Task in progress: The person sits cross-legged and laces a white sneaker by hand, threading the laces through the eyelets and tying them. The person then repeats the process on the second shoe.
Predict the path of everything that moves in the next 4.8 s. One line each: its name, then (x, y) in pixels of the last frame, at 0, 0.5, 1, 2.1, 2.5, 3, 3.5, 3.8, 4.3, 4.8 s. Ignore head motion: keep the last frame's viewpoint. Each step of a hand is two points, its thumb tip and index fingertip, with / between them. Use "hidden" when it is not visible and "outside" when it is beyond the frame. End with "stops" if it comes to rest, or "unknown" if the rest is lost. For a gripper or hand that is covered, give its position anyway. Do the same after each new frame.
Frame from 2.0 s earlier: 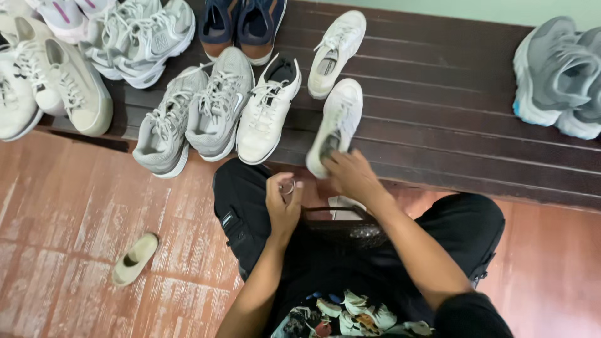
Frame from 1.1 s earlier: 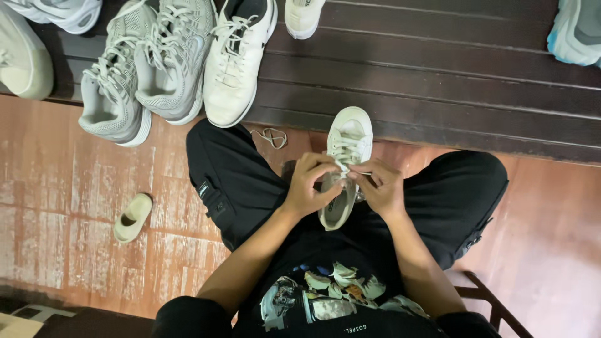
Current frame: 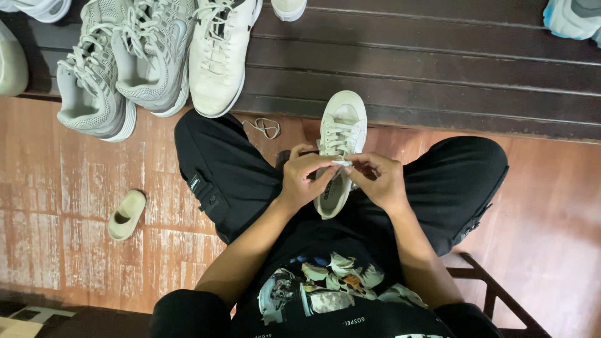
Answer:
left hand: (338, 164)/(338, 165) (331, 158)/(328, 158) (333, 163)/(332, 162) (344, 185)/(331, 160) (328, 183)/(322, 165) (326, 179)/(326, 177) (322, 177)/(324, 168) (320, 179)/(324, 169) (327, 166)/(323, 170) (240, 122)/(243, 142)
right hand: (346, 169)/(346, 160) (346, 176)/(346, 164) (341, 168)/(344, 169) (371, 163)/(376, 158) (358, 228)/(355, 229) (340, 182)/(344, 173) (345, 185)/(359, 184) (442, 154)/(448, 157) (332, 196)/(352, 170) (346, 187)/(356, 169)

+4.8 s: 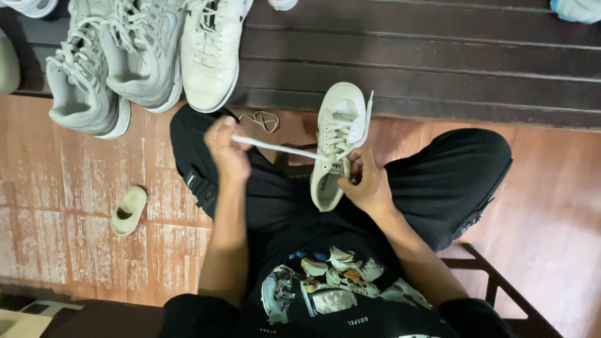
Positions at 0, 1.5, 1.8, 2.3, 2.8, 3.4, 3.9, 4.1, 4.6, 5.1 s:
white shoelace: (331, 146) (338, 145) (342, 133) (343, 143) (340, 143) (333, 146) (331, 159) (336, 171) (337, 175) (338, 160)
left hand: (232, 117)/(236, 137) (321, 170)/(316, 152) (326, 173)/(331, 157) (327, 164)/(323, 160) (327, 153)/(307, 158) (268, 208)/(249, 226) (367, 235)/(343, 242) (328, 177)/(326, 158) (321, 172)/(326, 149) (321, 171)/(323, 153)
right hand: (343, 181)/(353, 162) (458, 152)/(453, 165) (422, 147)/(454, 137) (338, 181)/(360, 170) (346, 181)/(356, 157) (339, 180)/(354, 150) (351, 233)/(334, 237) (348, 195)/(341, 175) (342, 164)/(337, 148) (345, 180)/(360, 173)

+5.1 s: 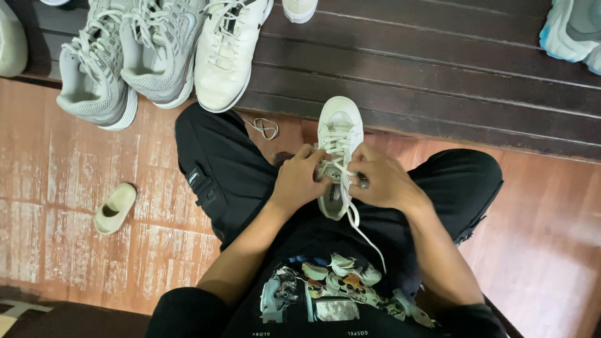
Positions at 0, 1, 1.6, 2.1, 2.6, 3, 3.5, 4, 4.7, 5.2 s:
white shoelace: (341, 169) (341, 148) (330, 150) (339, 174) (335, 178) (333, 168) (343, 149) (333, 156) (326, 148) (336, 169)
left hand: (323, 178)/(327, 161) (338, 161)/(326, 170) (271, 141)/(254, 156) (390, 329)/(374, 317) (335, 163)/(323, 146) (328, 165)/(322, 150) (329, 162)/(333, 147) (335, 156)/(326, 156) (210, 119)/(172, 142) (375, 248)/(348, 227)
right hand: (346, 189)/(361, 183) (338, 169)/(349, 148) (343, 176)/(360, 179) (350, 199)/(340, 191) (336, 162)/(340, 151) (345, 162)/(357, 157) (466, 240)/(435, 219) (337, 172)/(348, 159) (349, 175)/(357, 163) (346, 150)/(346, 144)

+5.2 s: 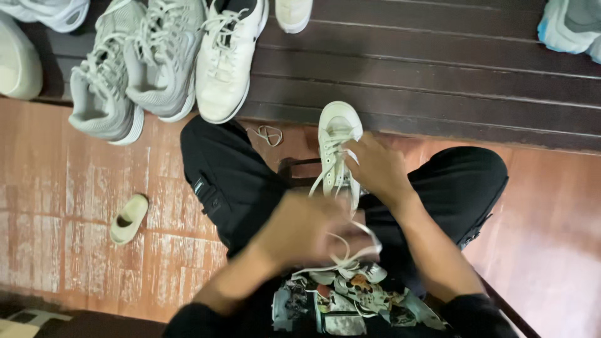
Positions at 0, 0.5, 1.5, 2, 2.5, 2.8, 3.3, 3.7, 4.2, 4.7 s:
white shoelace: (333, 174) (342, 151) (353, 146) (346, 143) (330, 146) (333, 144) (328, 186) (323, 180) (342, 150) (355, 146)
left hand: (372, 251)/(346, 231) (325, 166)/(331, 147) (339, 152)/(334, 156) (287, 128)/(285, 142) (221, 95)/(208, 105) (237, 159)/(225, 154) (312, 177)/(303, 152) (333, 173)/(329, 138) (347, 173)/(337, 145) (345, 173)/(331, 145)
right hand: (345, 154)/(345, 148) (386, 146)/(373, 144) (348, 164)/(362, 143) (360, 163)/(362, 146) (353, 159)/(360, 155) (354, 166)/(364, 167) (350, 171)/(348, 164) (339, 159)/(333, 148) (372, 137)/(384, 153) (427, 96)/(426, 95)

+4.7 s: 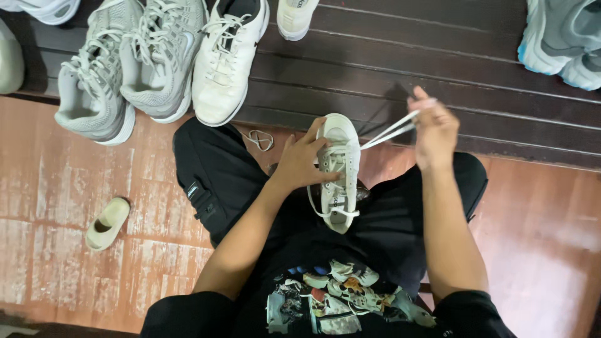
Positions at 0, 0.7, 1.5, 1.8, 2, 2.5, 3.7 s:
white shoelace: (352, 150) (345, 151) (347, 153) (342, 150) (337, 151) (329, 149) (351, 245)
left hand: (342, 177)/(328, 148) (331, 157)/(322, 151) (333, 161)/(330, 156) (325, 148)/(319, 142) (290, 149)/(279, 141) (138, 132)/(132, 159) outside
right hand: (422, 105)/(422, 104) (389, 138)/(389, 127) (349, 170)/(354, 161) (356, 170)/(361, 163) (357, 168)/(362, 163) (357, 169)/(363, 153) (330, 153)/(329, 143)

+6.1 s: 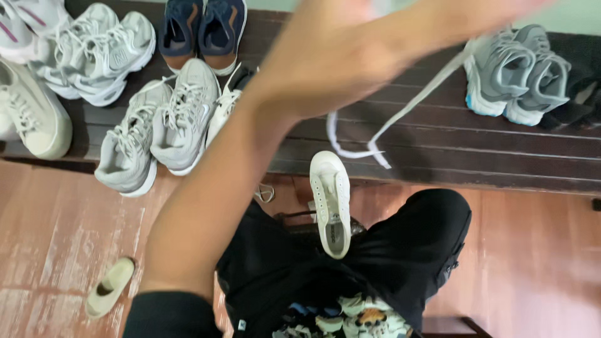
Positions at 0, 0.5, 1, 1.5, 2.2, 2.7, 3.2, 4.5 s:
white shoelace: (394, 117) (438, 49) (339, 112) (403, 210) hidden hidden hidden hidden
left hand: (438, 25)/outside (349, 60)/(347, 99) (296, 53)/(304, 74) (342, 229)/(337, 212) (333, 187)/(330, 191) (318, 187)/(303, 174) (320, 188)/(322, 173) (326, 224)/(336, 183)

